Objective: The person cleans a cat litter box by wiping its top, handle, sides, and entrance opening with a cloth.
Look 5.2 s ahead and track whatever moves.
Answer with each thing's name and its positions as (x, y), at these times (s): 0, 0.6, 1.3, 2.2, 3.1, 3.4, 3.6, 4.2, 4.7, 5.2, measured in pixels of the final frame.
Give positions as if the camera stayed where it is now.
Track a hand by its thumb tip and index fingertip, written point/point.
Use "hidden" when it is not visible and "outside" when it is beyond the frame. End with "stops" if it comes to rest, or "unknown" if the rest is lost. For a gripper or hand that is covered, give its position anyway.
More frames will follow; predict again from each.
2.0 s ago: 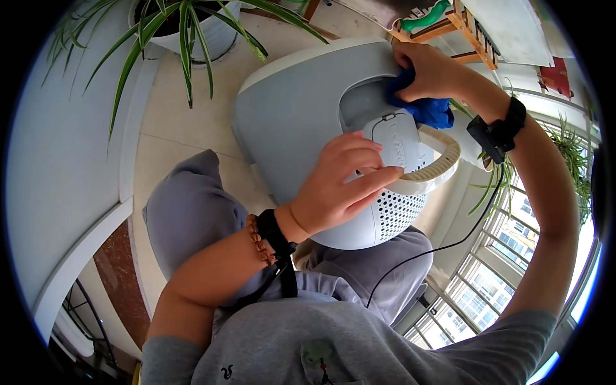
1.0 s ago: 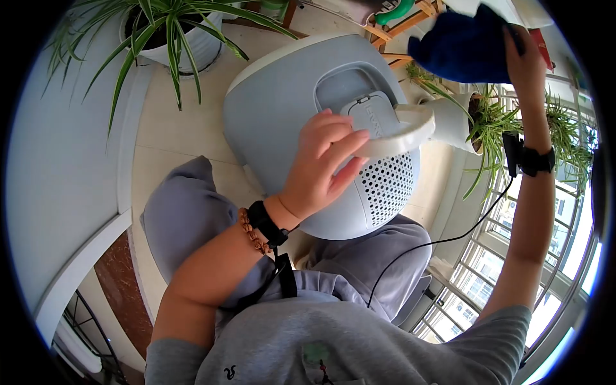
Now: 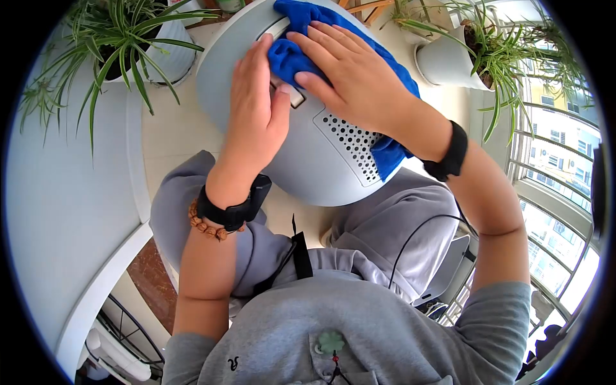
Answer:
grey hooded cat litter box: (310, 106) (315, 118) (353, 119) (402, 139) (401, 135) (397, 126) (396, 124) (376, 121) (376, 114) (372, 114)
blue cleaning cloth: (322, 48) (371, 106) (401, 137) (402, 140) (427, 131) (413, 96) (399, 107) (405, 112) (397, 107) (362, 84)
left hand: (284, 85)/(271, 37) (294, 95)/(305, 51) (318, 106)/(308, 57) (389, 155)/(403, 116) (387, 153)/(398, 110) (386, 156)/(396, 112) (386, 155)/(398, 112) (370, 182)/(374, 135) (370, 181)/(375, 133) (362, 177)/(361, 126)
right hand: (303, 76)/(293, 36) (383, 126)/(376, 85) (394, 158)/(406, 129) (419, 127)/(406, 117) (430, 128)/(417, 121) (422, 86)/(406, 67) (404, 83)/(382, 85) (389, 127)/(378, 79) (388, 53)/(355, 63) (355, 44)/(337, 54)

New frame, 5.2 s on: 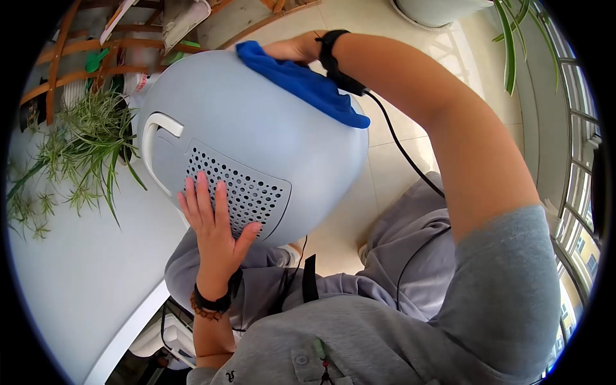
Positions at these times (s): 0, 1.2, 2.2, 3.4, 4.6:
grey hooded cat litter box: (254, 146) (261, 141) (240, 160) (270, 138) (235, 108)
blue cleaning cloth: (300, 85) (361, 143) (355, 165) (439, 152) (376, 152)
left hand: (259, 223)/(220, 180) (258, 212)/(215, 169) (250, 235)/(228, 188) (276, 209)/(250, 143) (144, 143)/(156, 134)
right hand: (247, 57)/(258, 69) (342, 84)/(331, 99) (368, 133)/(349, 126) (429, 141)/(435, 136) (360, 120)/(385, 83)

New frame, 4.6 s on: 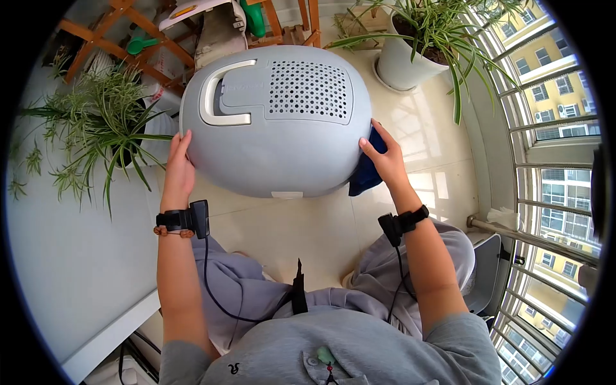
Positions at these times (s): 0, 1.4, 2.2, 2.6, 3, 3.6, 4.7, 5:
grey hooded cat litter box: (276, 120) (386, 144) (454, 154) (450, 146) (446, 150) (444, 149) (451, 153) (451, 153)
blue cleaning cloth: (366, 166) (469, 206) (488, 225) (492, 211) (474, 226) (488, 216) (453, 207) (480, 201)
left hand: (183, 130)/(192, 128) (309, 123)/(321, 124) (436, 122)/(442, 138) (447, 136)/(438, 155) (454, 154)/(444, 168) (458, 170)/(449, 171) (462, 183)/(483, 143) (461, 182)/(482, 143)
right hand: (359, 140)/(372, 121) (479, 168)/(483, 165) (511, 179)/(516, 189) (513, 173)/(520, 181) (506, 181)/(503, 191) (507, 185)/(515, 190) (484, 198)/(483, 193) (505, 183)/(505, 179)

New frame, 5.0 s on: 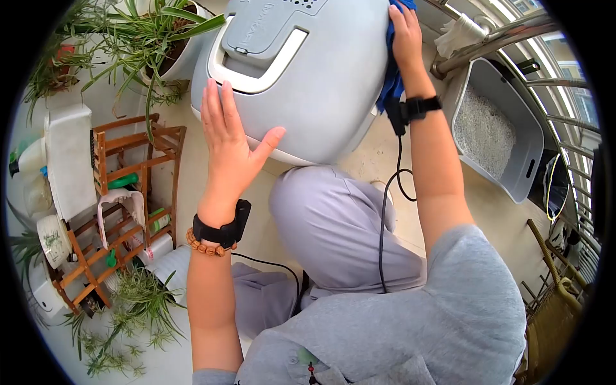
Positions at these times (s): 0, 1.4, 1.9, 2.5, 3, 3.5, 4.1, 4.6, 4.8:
blue cleaning cloth: (393, 63) (372, 130) (372, 131) (250, 72) (257, 78) (273, 54) (252, 89) (273, 86) (275, 82)
left hand: (282, 130)/(226, 81) (279, 131)/(222, 85) (278, 129)/(217, 85) (274, 129)/(217, 89) (272, 129)/(209, 91) (268, 132)/(206, 98) (266, 132)/(207, 98) (235, 132)/(215, 95) (219, 127)/(218, 92)
right hand: (387, 10)/(392, 1) (381, 91)/(383, 83) (383, 95)/(380, 89) (243, 67)/(224, 53) (222, 54)/(211, 38) (200, 36)/(193, 38) (214, 60)/(192, 72) (231, 50)/(216, 41) (232, 41)/(223, 28)

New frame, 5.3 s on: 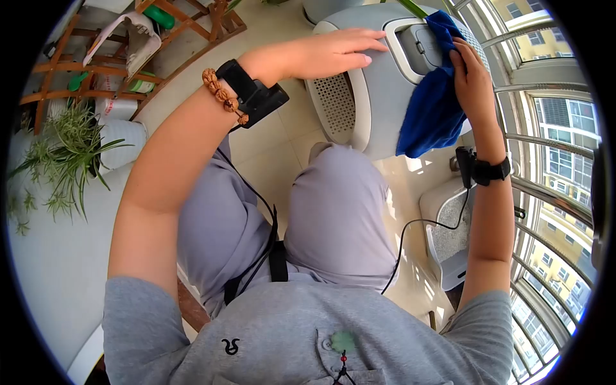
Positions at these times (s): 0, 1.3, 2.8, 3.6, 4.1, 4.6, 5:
blue cleaning cloth: (433, 96) (309, 57) (316, 72) (313, 72) (330, 95) (328, 96) (327, 128)
left hand: (365, 59)/(383, 50) (298, 57)/(297, 54) (305, 81)/(311, 64) (306, 81)/(307, 64) (312, 111)/(313, 91) (309, 103)/(314, 91) (308, 116)/(315, 108)
right hand: (452, 50)/(452, 41) (315, 66)/(329, 50) (315, 73)/(327, 69) (311, 72)/(326, 61) (313, 107)/(326, 87) (310, 103)/(336, 91) (324, 150)/(334, 146)

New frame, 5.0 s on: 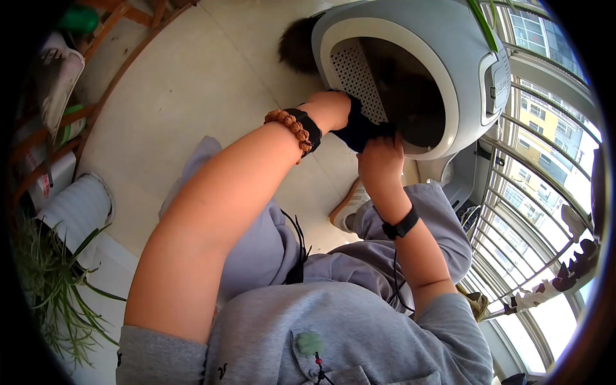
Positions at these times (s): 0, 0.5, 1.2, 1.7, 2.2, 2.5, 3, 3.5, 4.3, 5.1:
blue cleaning cloth: (362, 128) (415, 153) (400, 145) (399, 148) (400, 151) (401, 151) (396, 150) (383, 150) (437, 159) (434, 156)
left hand: (337, 115)/(336, 101) (396, 126)/(393, 113) (393, 139)/(396, 128) (387, 147)/(381, 138) (386, 151)/(381, 149) (385, 154)/(380, 148) (383, 158)/(388, 140) (408, 197)/(408, 159) (408, 193)/(408, 158) (404, 162)/(420, 139)
right hand: (365, 153)/(373, 147) (449, 165)/(461, 157) (425, 147)/(460, 148) (426, 149)/(463, 148) (428, 161)/(463, 149) (428, 161)/(463, 148) (427, 160)/(462, 148) (425, 160)/(461, 149) (437, 159)/(482, 134) (440, 163)/(482, 131)

